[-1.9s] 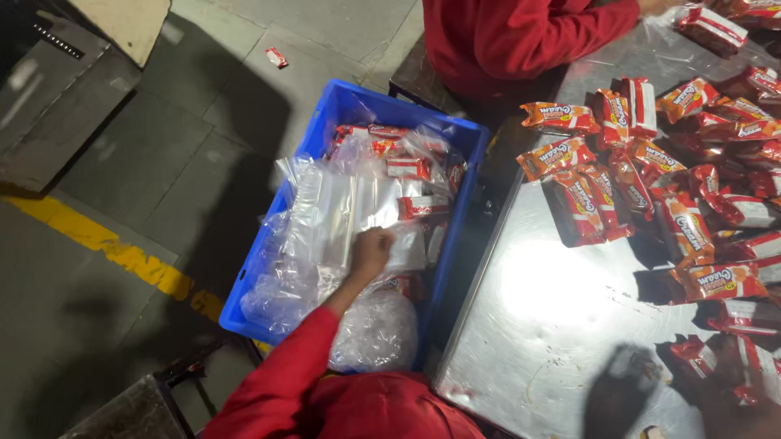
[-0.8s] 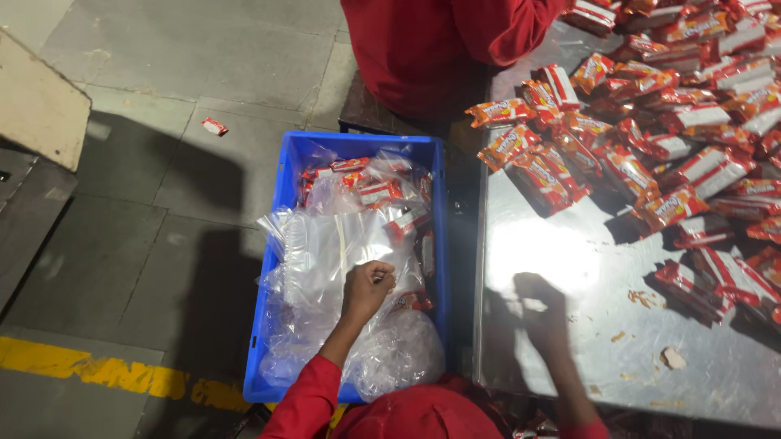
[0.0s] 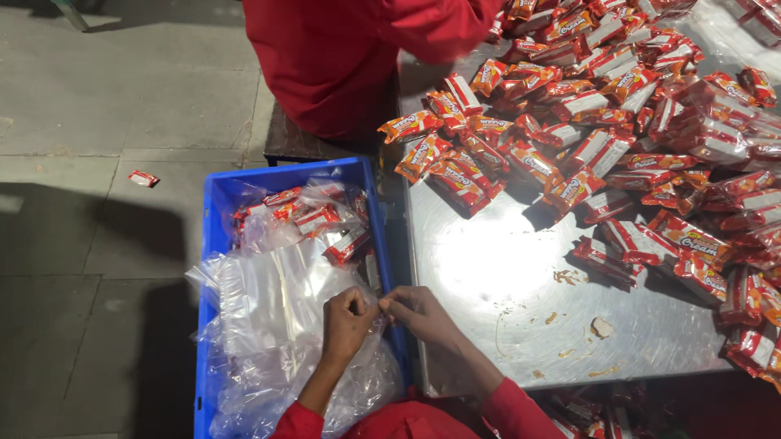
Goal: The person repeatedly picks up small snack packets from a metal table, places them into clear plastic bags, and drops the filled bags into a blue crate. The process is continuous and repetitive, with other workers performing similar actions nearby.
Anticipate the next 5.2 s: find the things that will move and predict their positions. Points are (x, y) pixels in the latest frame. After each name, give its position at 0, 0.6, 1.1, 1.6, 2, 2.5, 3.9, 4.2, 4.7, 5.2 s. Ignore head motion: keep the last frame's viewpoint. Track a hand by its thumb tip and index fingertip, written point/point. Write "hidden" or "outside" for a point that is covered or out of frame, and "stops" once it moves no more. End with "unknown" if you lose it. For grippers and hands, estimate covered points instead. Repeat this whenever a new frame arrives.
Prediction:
clear plastic bag: (348, 329) (367, 302) (369, 305) (369, 304) (346, 265) (469, 346) (461, 338) (474, 322) (503, 305) (484, 301)
bunch of red-orange snack packets: (464, 182) (464, 182) (474, 185) (461, 172) (495, 142) (549, 290) (544, 298) (520, 297) (516, 258) (499, 260)
left hand: (378, 306)/(358, 317) (354, 281)/(341, 288) (374, 276)/(370, 274) (365, 274)/(363, 275) (355, 238)/(353, 232) (506, 329)/(507, 320) (476, 286)/(489, 283) (516, 246)/(520, 244) (562, 387)/(575, 377) (478, 314)/(476, 308)
right hand: (384, 305)/(381, 311) (461, 282)/(456, 279) (477, 177)/(485, 159) (455, 198)/(456, 174) (474, 176)/(500, 129) (533, 323)/(574, 290) (529, 331)/(554, 290) (525, 347)/(527, 289) (504, 287)/(519, 271) (486, 281)/(515, 256)

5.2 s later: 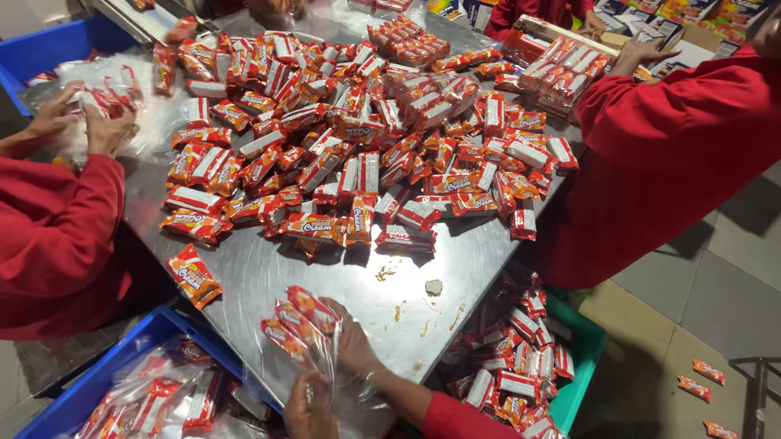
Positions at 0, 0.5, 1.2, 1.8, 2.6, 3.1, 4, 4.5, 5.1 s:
clear plastic bag: (323, 360) (321, 352) (328, 338) (312, 337) (307, 345) (330, 331) (322, 344) (305, 329) (324, 317)
bunch of red-orange snack packets: (301, 322) (295, 310) (300, 303) (294, 302) (270, 318) (288, 323) (272, 337) (263, 328) (288, 314)
bunch of red-orange snack packets: (409, 232) (409, 232) (406, 234) (372, 392) (307, 283) (313, 283) (298, 297) (291, 288) (311, 271)
bunch of red-orange snack packets: (314, 228) (314, 228) (314, 228) (314, 228) (314, 228) (310, 235) (397, 235) (373, 349) (359, 307)
left hand: (328, 374)/(326, 369) (310, 361)/(300, 344) (311, 352)/(303, 341) (304, 352)/(303, 347) (369, 369)/(375, 343) (335, 334)/(338, 327) (352, 374)/(355, 337) (330, 324)/(337, 318) (381, 359)/(378, 328)
right hand: (306, 347)/(321, 302) (327, 383)/(327, 343) (413, 249)/(412, 215) (373, 384)/(355, 384) (327, 353)/(326, 337) (315, 255)/(303, 221) (383, 261)/(410, 211) (370, 391)/(379, 332) (372, 319)/(371, 294)

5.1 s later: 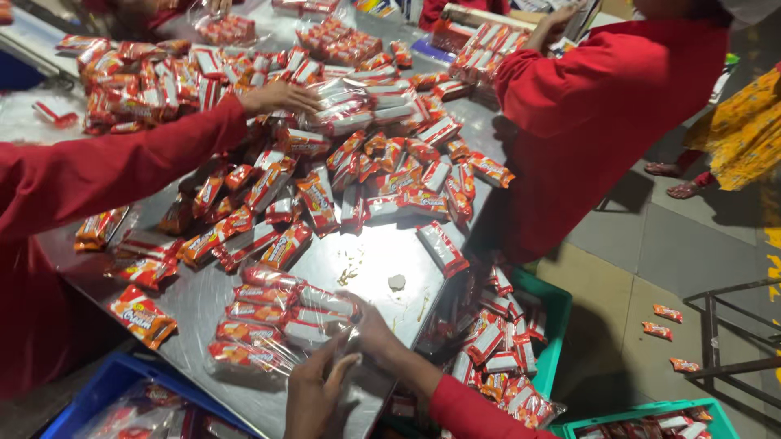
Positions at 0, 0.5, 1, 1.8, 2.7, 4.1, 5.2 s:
clear plastic bag: (287, 335) (273, 321) (273, 337) (240, 351) (227, 360) (283, 139) hidden
bunch of red-orange snack packets: (248, 341) (232, 346) (229, 370) (209, 353) (202, 377) hidden hidden
bunch of red-orange snack packets: (265, 293) (242, 295) (239, 319) (215, 308) (213, 326) hidden hidden
bunch of red-orange snack packets: (320, 317) (304, 318) (304, 341) (283, 319) (285, 325) hidden hidden
bunch of red-orange snack packets: (442, 249) (433, 242) (413, 202) (317, 371) (272, 376) hidden hidden
left hand: (351, 362)/(343, 334) (326, 356)/(299, 321) (328, 384)/(297, 339) (305, 397)/(288, 360) (324, 406)/(331, 385) outside outside
right hand: (335, 326)/(332, 302) (428, 265)/(445, 230) (414, 236)/(412, 196) (313, 354)/(309, 351) (339, 393)/(328, 376) (341, 151)/(340, 138) (303, 336)/(303, 328)

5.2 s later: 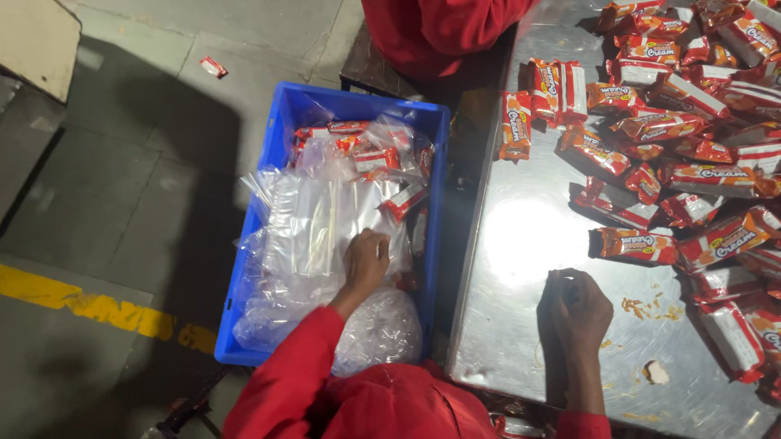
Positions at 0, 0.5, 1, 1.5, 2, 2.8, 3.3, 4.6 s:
clear plastic bag: (330, 226) (335, 229) (115, 223) (338, 256) (491, 310) (490, 311) (499, 314) (524, 323)
bunch of red-orange snack packets: (635, 246) (635, 246) (635, 246) (635, 246) (635, 246) (635, 246) (651, 238) outside
left hand: (384, 244)/(385, 241) (375, 256)/(380, 255) (80, 234)/(90, 233) (365, 222)/(355, 224) (507, 292)/(512, 287) (504, 260)/(485, 259) (537, 261)/(531, 256) (560, 266)/(569, 259)
right hand: (557, 280)/(563, 276) (430, 283)/(429, 275) (340, 274)/(339, 248) (399, 232)/(388, 236) (542, 269)/(530, 274) (518, 260)/(506, 263) (607, 224)/(645, 219) outside

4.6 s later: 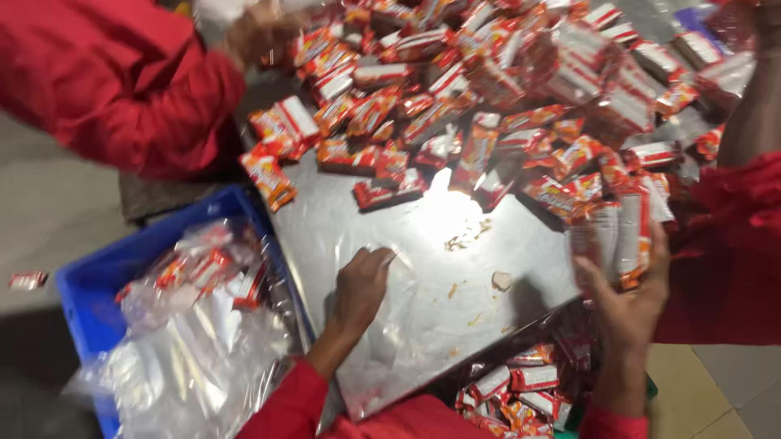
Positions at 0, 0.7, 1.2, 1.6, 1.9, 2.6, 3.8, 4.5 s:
clear plastic bag: (390, 329) (372, 318) (331, 302) (384, 295) (370, 294) (370, 284) (370, 285) (391, 298)
bunch of red-orange snack packets: (614, 241) (374, 274) (331, 274) (365, 250) (362, 247) (360, 252) (356, 239) (393, 247)
bunch of red-orange snack packets: hidden hidden hidden hidden hidden (638, 156) (383, 298) (362, 279)
left hand: (387, 263)/(390, 252) (416, 318)/(423, 295) (295, 291)/(301, 286) (381, 298)/(371, 289) (353, 305)/(358, 280) (358, 293)/(353, 281) (364, 302)/(361, 283) (452, 342)/(456, 319)
right hand: (580, 263)/(643, 229) (397, 314)/(393, 283) (332, 294)/(356, 248) (387, 253)/(384, 219) (407, 328)/(402, 297) (626, 172)/(665, 147) (391, 289)/(378, 273) (399, 312)/(402, 284)

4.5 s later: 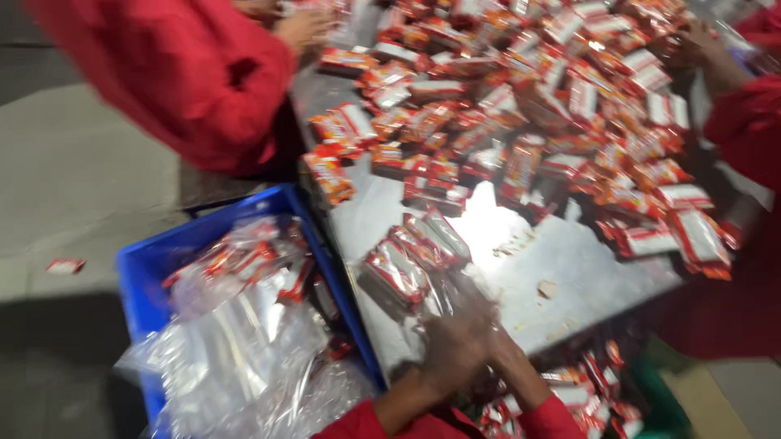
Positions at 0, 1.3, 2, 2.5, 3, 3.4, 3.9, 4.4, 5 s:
clear plastic bag: (427, 293) (419, 280) (421, 281) (414, 284) (420, 269) (413, 262) (410, 271) (421, 271) (439, 257)
bunch of red-orange snack packets: (433, 241) (420, 236) (423, 238) (428, 228) (417, 221) (402, 210) (391, 227) (405, 227) (425, 209)
bunch of red-orange snack packets: (397, 274) (381, 263) (388, 264) (386, 252) (384, 256) (381, 245) (371, 265) (384, 262) (404, 243)
bunch of red-orange snack packets: hidden (695, 206) (661, 245) (477, 306) (454, 271) (444, 251) (439, 278) (454, 279) (475, 253)
bunch of red-orange snack packets: hidden hidden (606, 229) (606, 229) (606, 229) (606, 229) (606, 233) (646, 220) (480, 325)
left hand: (490, 334)/(494, 312) (438, 294)/(435, 292) (448, 297)/(448, 288) (455, 261)/(464, 262) (493, 321)/(501, 308) (439, 311)/(440, 258) (432, 325)/(435, 275) (441, 336)/(447, 298) (438, 319)/(446, 277)
right hand: (433, 307)/(435, 281) (676, 214)/(727, 195) (637, 237)/(687, 215) (460, 342)/(497, 305) (464, 287)/(471, 258) (450, 290)/(473, 269) (569, 248)/(598, 226) (627, 255)/(653, 216) (481, 333)/(470, 317)

